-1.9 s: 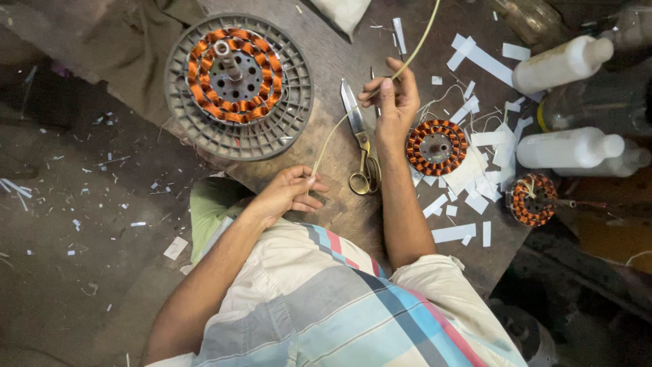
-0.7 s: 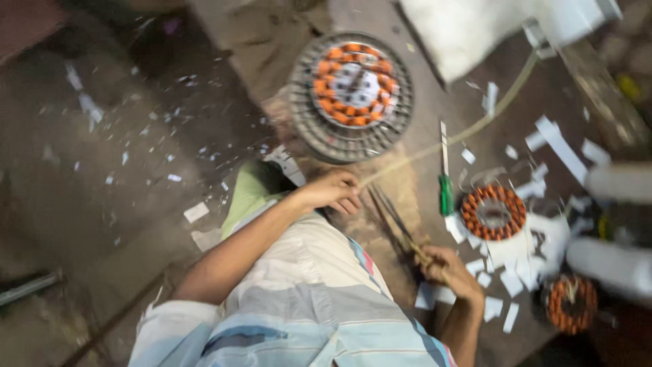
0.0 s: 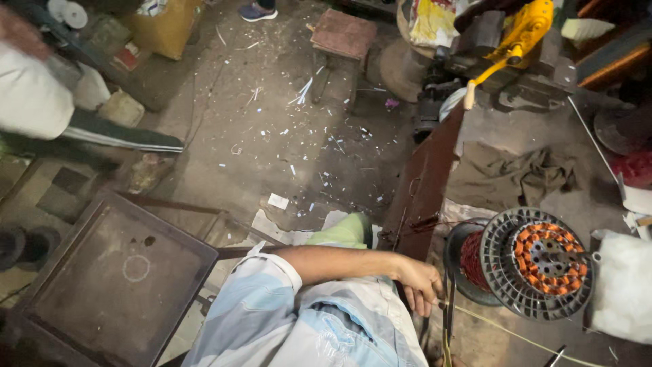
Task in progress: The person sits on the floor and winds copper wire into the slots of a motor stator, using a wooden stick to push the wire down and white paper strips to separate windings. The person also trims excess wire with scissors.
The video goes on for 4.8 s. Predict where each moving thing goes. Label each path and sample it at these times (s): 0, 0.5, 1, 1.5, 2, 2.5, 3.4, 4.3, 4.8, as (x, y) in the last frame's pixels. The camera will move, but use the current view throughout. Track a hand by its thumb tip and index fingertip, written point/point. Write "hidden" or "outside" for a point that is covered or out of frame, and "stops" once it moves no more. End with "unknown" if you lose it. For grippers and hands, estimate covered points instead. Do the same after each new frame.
brass-handled scissors: (447, 336) (450, 351) (452, 366) outside outside outside outside outside outside
long cream insulation sleeve: (525, 341) (543, 360) outside outside outside outside (574, 361) outside outside
left hand: (435, 303)/(440, 308) (439, 310)/(445, 311) (445, 332)/(449, 337) (458, 323)/(458, 333) (461, 327)/(460, 337) (456, 316)/(450, 319) (473, 328)/(465, 331) (472, 344)/(472, 349) (470, 344)/(471, 350)
right hand: (417, 342)/(408, 340) (425, 352)/(417, 347) outside outside outside outside outside outside outside

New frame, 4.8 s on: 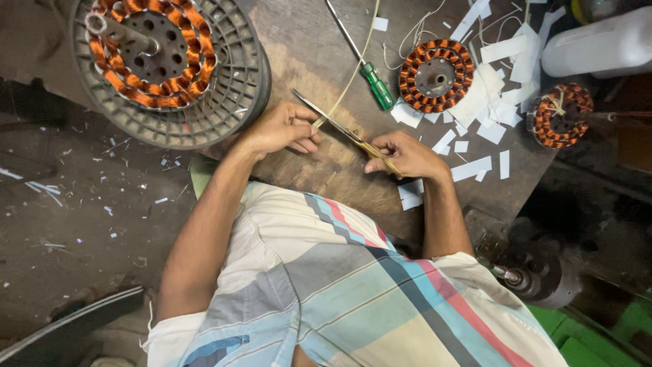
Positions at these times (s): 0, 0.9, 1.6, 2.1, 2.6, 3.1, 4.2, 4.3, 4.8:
brass-handled scissors: (357, 141) (326, 5) (299, 0) stops
long cream insulation sleeve: (360, 61) outside stops
large copper-wound stator with shaft: (151, 49) (151, 49) (151, 49) (127, 38) (184, 88) stops
grey ribbed plastic spool: (168, 63) (168, 63) (168, 63) (148, 57) (191, 97) stops
short cream sleeve piece: hidden hidden hidden hidden (316, 84) hidden (298, 123) (292, 132) (303, 132)
left hand: (312, 130)/(322, 123) (294, 87)/(299, 86) (279, 165)/(272, 130) (161, 161)/(106, 104) (222, 168)/(199, 139) (217, 197)/(212, 183) (241, 150)/(236, 144) (241, 149)/(233, 142) (252, 155)/(245, 144)
right hand: (365, 170)/(380, 165) (343, 47)/(349, 36) (292, 145)/(293, 143) (271, 52)/(273, 71) (314, 94)/(319, 66) (239, 167)/(203, 142) (305, 126)/(312, 107) (297, 134)/(308, 111) (301, 141)/(327, 104)

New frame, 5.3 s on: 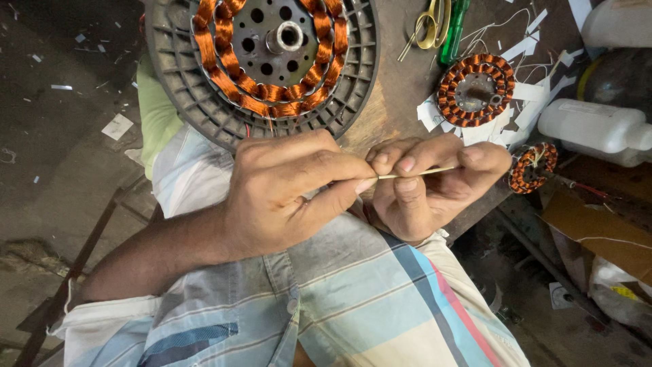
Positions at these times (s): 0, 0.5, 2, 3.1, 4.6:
short cream sleeve piece: (416, 173) (414, 171) (413, 153) (328, 144) hidden
left hand: (364, 183)/(368, 170) (364, 184)/(367, 173) (331, 150)/(341, 138) (300, 142)/(293, 138) (281, 113)/(271, 120)
right hand: (406, 180)/(466, 151) (410, 177)/(473, 132) (389, 150)/(459, 120) (347, 174)/(365, 110) (365, 104)/(384, 68)

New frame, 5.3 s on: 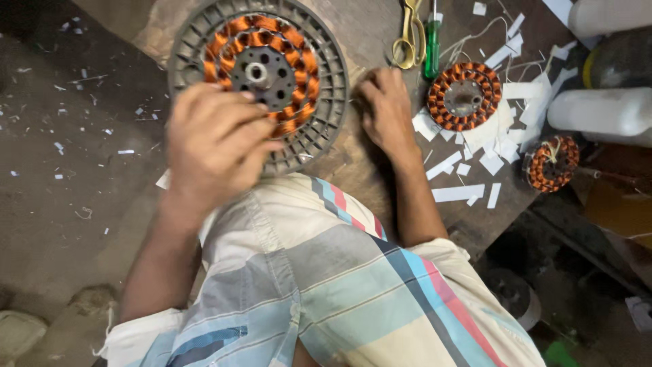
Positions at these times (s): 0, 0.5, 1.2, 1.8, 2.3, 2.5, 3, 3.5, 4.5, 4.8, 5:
short cream sleeve piece: hidden hidden (337, 197) (346, 181) (353, 182) (352, 179) (359, 151) (344, 146) (303, 154) (309, 158) (310, 143)
left hand: (285, 138)/(273, 121) (299, 150)/(295, 149) (292, 195)/(292, 191) (303, 200)/(304, 189) (309, 196)/(307, 184) (309, 193)/(303, 178) (293, 158)/(291, 154) (286, 144)/(293, 134) (304, 188)/(311, 178) (313, 193)/(321, 190) (318, 185)/(326, 188)
right hand: (366, 100)/(360, 90) (379, 136)/(367, 128) (345, 206)/(355, 196) (352, 184)/(374, 160) (355, 182)/(389, 169) (350, 182)/(388, 167) (349, 154)/(391, 131) (330, 148)/(370, 128) (334, 211)/(358, 195) (314, 196)/(318, 172) (306, 165)/(316, 153)

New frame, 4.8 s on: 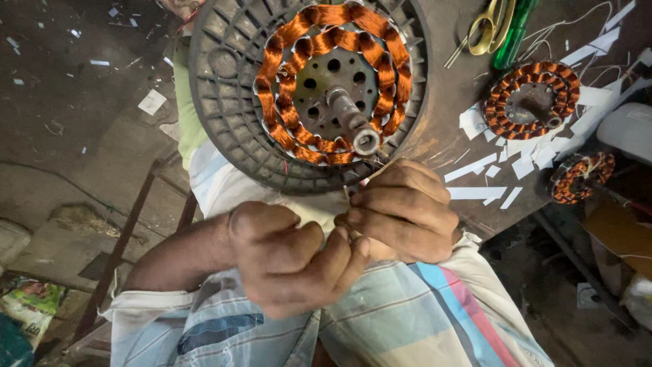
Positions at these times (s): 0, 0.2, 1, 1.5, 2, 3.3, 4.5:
short cream sleeve piece: (346, 192) (341, 157) stops
left hand: (346, 240)/(360, 246) (357, 238)/(367, 247) (305, 269)/(248, 237) (332, 177)/(277, 100) (331, 162)/(327, 159) (319, 163)/(302, 156) (326, 223)/(327, 237)
right hand: (347, 245)/(356, 212) (338, 191)/(354, 180) (490, 45)/(495, 36) (423, 67)/(426, 56) (441, 45)/(447, 37) (399, 143)/(397, 128) (360, 159)/(372, 161)

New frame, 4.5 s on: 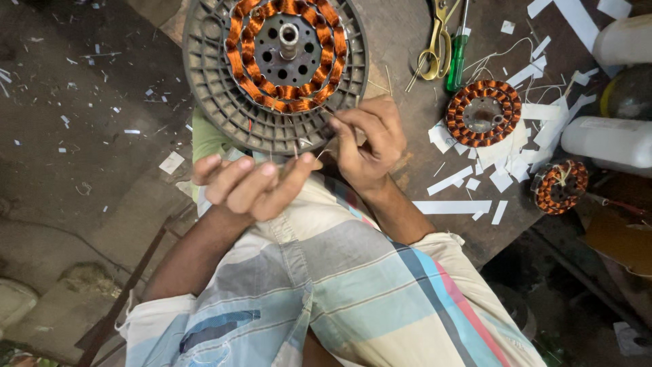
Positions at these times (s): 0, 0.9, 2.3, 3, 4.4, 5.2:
short cream sleeve piece: hidden (382, 154) (416, 152) (408, 151) (320, 115) hidden
left hand: (308, 163)/(307, 165) (352, 160)/(369, 149) (365, 161)/(366, 156) (359, 143)/(363, 139) (329, 145)/(338, 126) (318, 121)/(317, 108)
right hand: (334, 118)/(341, 113) (374, 162)/(381, 160) (412, 160)/(436, 132) (408, 153)/(415, 149) (379, 142)/(367, 140) (337, 155)/(345, 156)

